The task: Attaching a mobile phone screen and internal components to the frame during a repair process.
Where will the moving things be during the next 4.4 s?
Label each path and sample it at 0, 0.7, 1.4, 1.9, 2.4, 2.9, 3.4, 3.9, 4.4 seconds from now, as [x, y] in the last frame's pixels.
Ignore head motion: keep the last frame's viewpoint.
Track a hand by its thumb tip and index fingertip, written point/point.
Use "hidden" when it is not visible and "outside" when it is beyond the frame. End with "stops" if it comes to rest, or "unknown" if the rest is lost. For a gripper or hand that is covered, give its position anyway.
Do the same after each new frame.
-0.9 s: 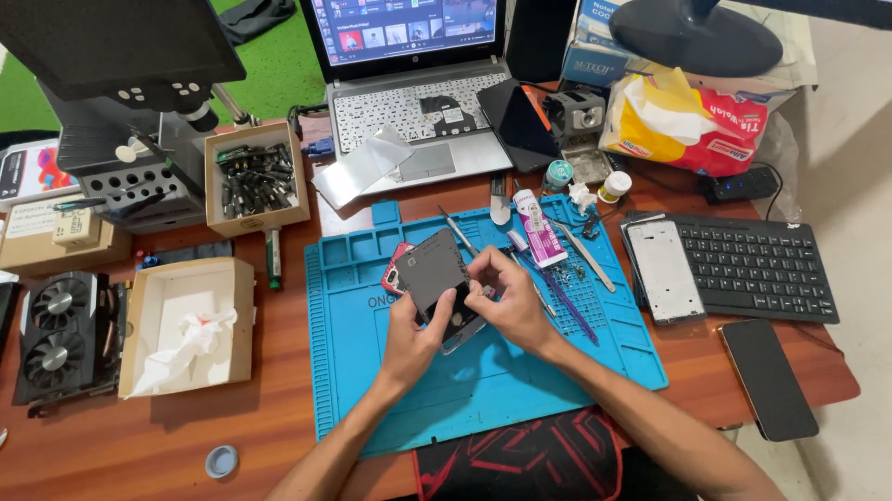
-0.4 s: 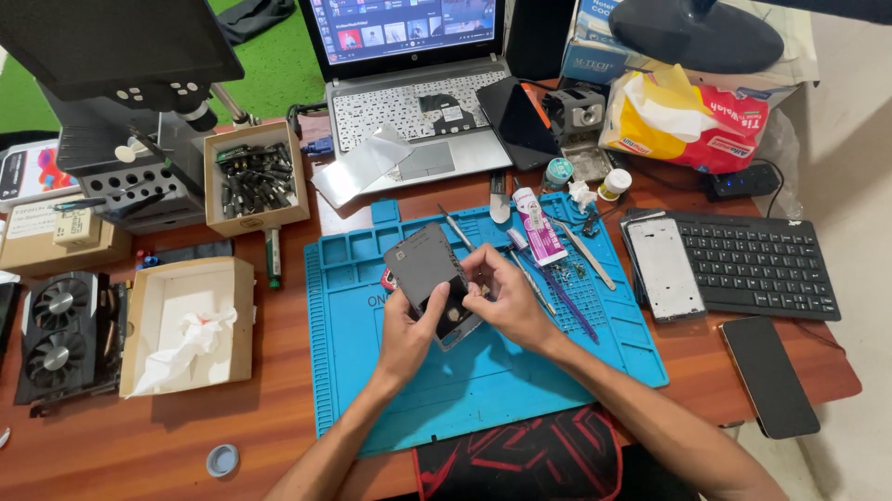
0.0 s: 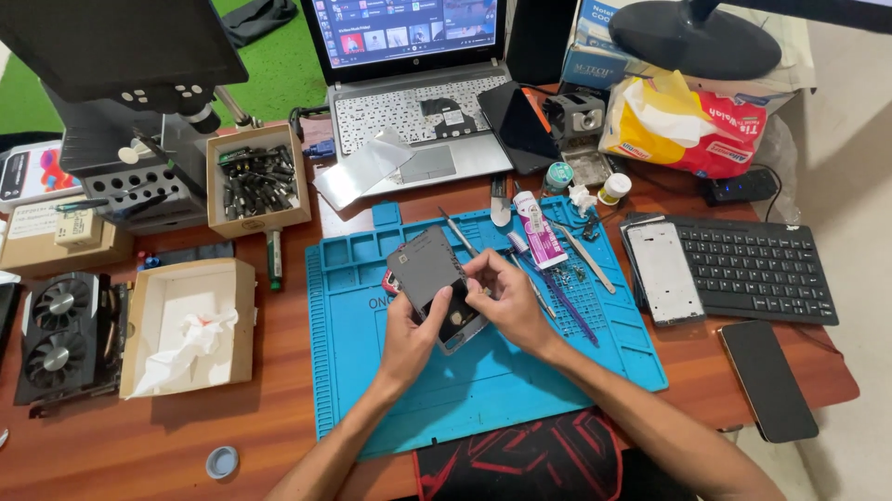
left hand: [449, 291]/[457, 296] [450, 294]/[458, 297] [453, 294]/[460, 298] [454, 293]/[459, 296] [451, 291]/[458, 292] [449, 292]/[457, 286] [450, 290]/[456, 287] [439, 274]/[436, 293] [446, 280]/[448, 298]
right hand: [467, 288]/[458, 275] [468, 286]/[464, 278] [468, 281]/[464, 274] [464, 285]/[463, 278] [467, 283]/[463, 273] [459, 274]/[456, 277] [458, 276]/[457, 277] [447, 283]/[443, 288] [448, 286]/[450, 292]

